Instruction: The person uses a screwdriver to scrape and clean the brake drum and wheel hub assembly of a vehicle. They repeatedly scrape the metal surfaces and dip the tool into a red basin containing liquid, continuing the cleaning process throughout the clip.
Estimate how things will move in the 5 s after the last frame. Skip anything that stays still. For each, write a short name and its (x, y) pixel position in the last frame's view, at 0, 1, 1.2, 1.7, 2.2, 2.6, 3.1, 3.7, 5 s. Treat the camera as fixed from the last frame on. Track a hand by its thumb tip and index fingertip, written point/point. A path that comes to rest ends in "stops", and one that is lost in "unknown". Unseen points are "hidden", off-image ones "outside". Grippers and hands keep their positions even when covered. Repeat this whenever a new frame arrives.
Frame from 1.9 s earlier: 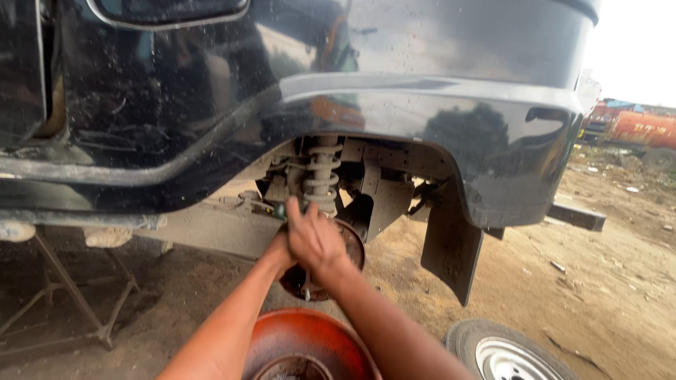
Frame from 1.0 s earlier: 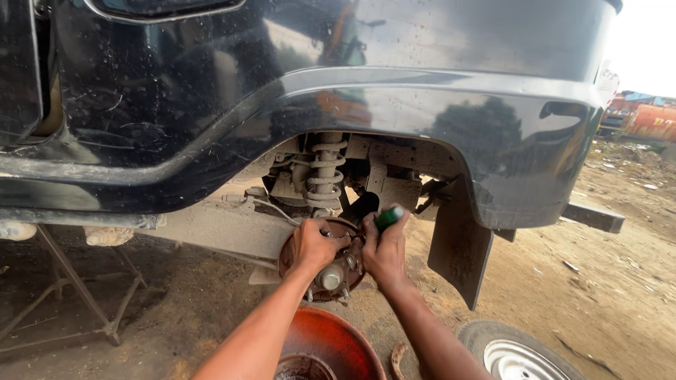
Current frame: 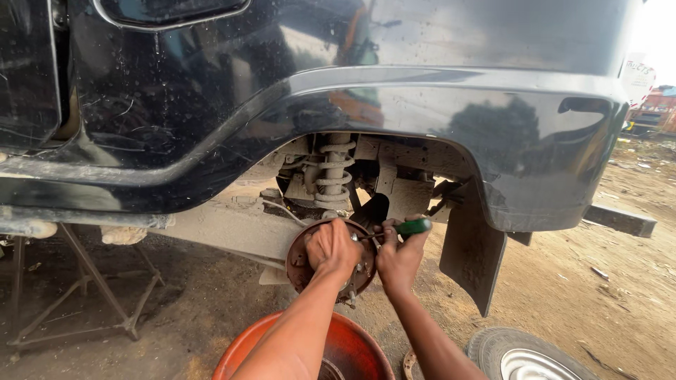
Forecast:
green-handled screwdriver: (402, 229) (411, 237) (412, 239) (379, 242) (429, 225) (408, 225) (412, 235) (372, 195) (388, 239)
left hand: (347, 247)/(343, 250) (362, 242)/(337, 236) (350, 242)/(341, 241) (352, 231)/(340, 231) (354, 248)/(334, 232) (351, 252)/(341, 250) (349, 251)/(341, 250) (359, 251)/(342, 250) (350, 237)/(337, 243)
right hand: (390, 230)/(405, 217) (397, 230)/(416, 225) (398, 237)/(417, 231) (377, 246)/(375, 230) (422, 222)/(435, 215) (396, 218)/(414, 209) (402, 231)/(420, 225) (366, 201)/(372, 188) (376, 246)/(376, 255)

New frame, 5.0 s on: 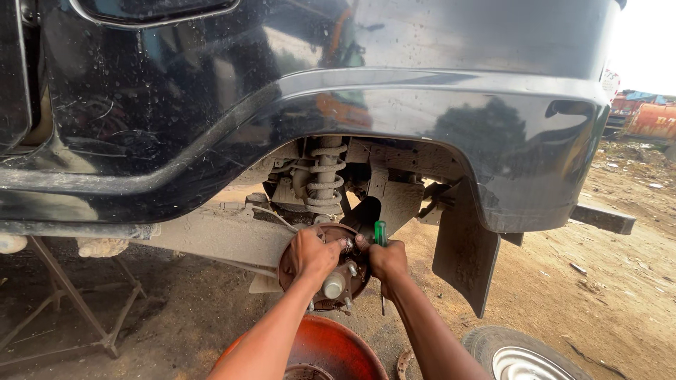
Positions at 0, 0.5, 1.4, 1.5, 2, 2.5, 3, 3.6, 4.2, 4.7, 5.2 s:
green-handled screwdriver: (380, 243) (413, 253) (384, 303) (384, 311) (374, 329) (368, 330) outside (375, 264) (397, 236) (392, 277) (388, 315)
small metal brake cylinder piston: (350, 245) (384, 255) (368, 327) (366, 335) (357, 355) (342, 355) (267, 367) (244, 321) (282, 244) (300, 279) (324, 336)
left hand: (343, 242)/(330, 248) (340, 241)/(326, 238) (370, 341)/(362, 336) (375, 348)/(370, 349) (364, 365)/(357, 358) (349, 367)/(351, 363) (279, 371)/(274, 368) (247, 338)/(246, 328) (298, 248)/(288, 240) (297, 270)/(302, 285) (315, 327)/(322, 345)
right hand: (369, 250)/(369, 259) (393, 252)/(397, 266) (368, 318)/(386, 317) (373, 326)/(388, 323) (362, 340)/(372, 344) (358, 341)/(369, 343) outside (370, 275)/(359, 239) (384, 246)/(379, 220) (378, 282)/(393, 280) (392, 301)/(389, 312)

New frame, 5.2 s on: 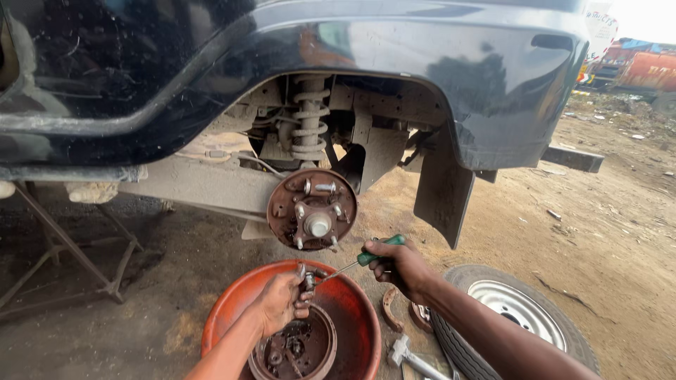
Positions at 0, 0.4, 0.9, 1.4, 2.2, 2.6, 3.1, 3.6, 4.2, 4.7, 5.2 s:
green-handled screwdriver: (368, 256) (384, 206) (370, 180) (375, 249) (356, 291) (356, 297) (348, 294) (335, 295) (327, 296) (320, 292) (319, 289)
small metal brake cylinder piston: (308, 280) (293, 268) (264, 215) (293, 274) (303, 295) (302, 296) (302, 293) (294, 286) (303, 280) (302, 275) (300, 273)
left hand: (300, 273)/(307, 287) (292, 245)/(290, 272) (260, 204)/(274, 216) (289, 266)/(297, 271) (300, 284)/(308, 291) (296, 283)/(306, 292) (292, 283)/(297, 286) (286, 277)/(294, 286) (295, 270)/(301, 278) (294, 268)/(301, 273) (294, 264)/(299, 271)
right hand: (371, 243)/(369, 254) (394, 193)/(385, 203) (376, 176)/(370, 186) (388, 233)/(375, 238) (369, 281)/(360, 286) (369, 287)/(360, 295) (361, 289)/(350, 296) (341, 294)/(334, 292) (333, 297)/(324, 293) (333, 308)/(324, 295) (329, 307)/(321, 287)

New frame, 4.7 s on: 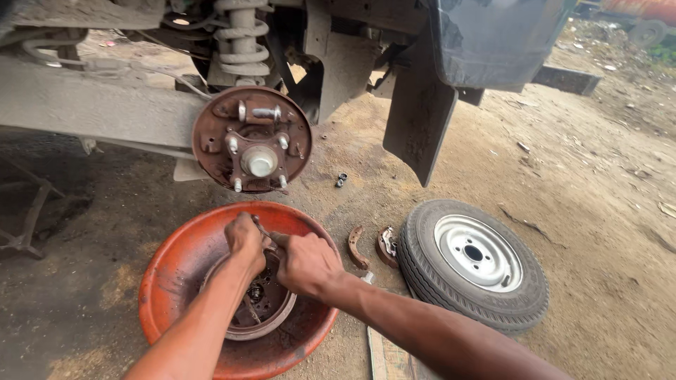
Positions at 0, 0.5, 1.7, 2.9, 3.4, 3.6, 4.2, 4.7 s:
green-handled screwdriver: (270, 240) (270, 237) (279, 236) (316, 237) (319, 244) (323, 244) (312, 246) (297, 229)
small metal brake cylinder piston: (257, 224) (252, 221) (266, 228) (289, 231) (278, 238) (280, 239) (278, 241) (283, 217)
left hand: (247, 217)/(255, 221) (245, 212)/(251, 219) (253, 221)/(265, 227) (276, 222)/(285, 228) (274, 237)/(275, 235) (275, 236)/(275, 236) (277, 233)/(279, 242) (268, 203)/(281, 206)
right hand: (286, 256)/(276, 243) (281, 255)/(273, 235) (288, 254)/(280, 234) (312, 239)/(310, 230) (316, 250)/(313, 243) (317, 250)/(313, 245) (314, 251)/(309, 248) (300, 237)/(297, 227)

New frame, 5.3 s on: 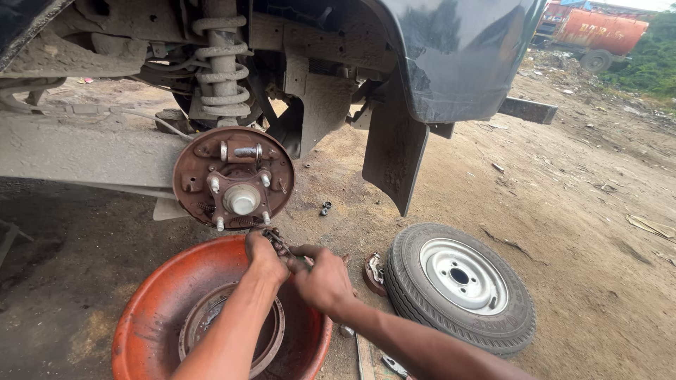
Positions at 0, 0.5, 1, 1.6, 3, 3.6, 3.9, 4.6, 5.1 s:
green-handled screwdriver: (295, 259) (308, 254) (313, 257) (328, 256) (299, 254) (324, 259) (339, 244) (342, 224) (342, 232)
small metal brake cylinder piston: (276, 242) (290, 242) (297, 242) (316, 251) (287, 246) (307, 252) (328, 235) (333, 217) (329, 214)
left hand: (262, 231)/(270, 232) (280, 231)/(287, 235) (284, 231)/(295, 239) (305, 241)/(321, 245) (274, 237)/(293, 244) (293, 240)/(309, 247) (318, 222)/(332, 233) (315, 204)/(335, 218) (313, 205)/(330, 224)
right hand: (295, 261)/(293, 253) (313, 258)/(309, 253) (319, 261)/(318, 252) (326, 260)/(327, 251) (297, 259)/(299, 262) (319, 262)/(322, 255) (338, 240)/(341, 243) (340, 231)/(342, 228) (335, 234)/(338, 229)

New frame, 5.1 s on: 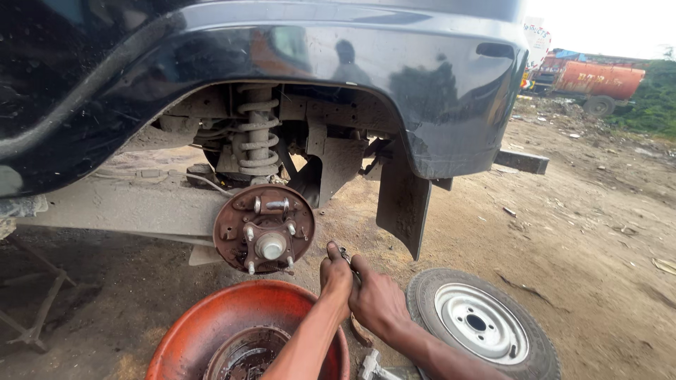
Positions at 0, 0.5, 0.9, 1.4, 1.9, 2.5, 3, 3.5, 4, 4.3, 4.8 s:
green-handled screwdriver: (355, 273) (354, 280) (361, 279) (383, 260) (327, 220) (306, 226) (309, 225) (313, 225) (317, 224) (328, 220) (305, 237)
small metal brake cylinder piston: (343, 255) (342, 262) (344, 260) (344, 249) (313, 202) (299, 200) hidden hidden hidden (300, 203) (293, 205)
left hand: (329, 248)/(344, 265) (328, 254)/(345, 261) (335, 253)/(346, 271) (354, 258)/(336, 266) (303, 213)/(292, 209) (287, 214)/(290, 204) (294, 209)/(287, 204) (299, 202)/(289, 193) (296, 205)/(290, 200) (291, 207)/(287, 206) (280, 212)/(283, 197)
right hand: (349, 275)/(352, 270) (349, 280)/(354, 283) (357, 282)/(358, 280) (380, 268)/(385, 271) (325, 232)/(326, 234) (306, 236)/(299, 238) (291, 224)/(307, 219) (262, 221)/(291, 215) (318, 230)/(316, 232) (332, 225)/(335, 229) (303, 243)/(307, 241)

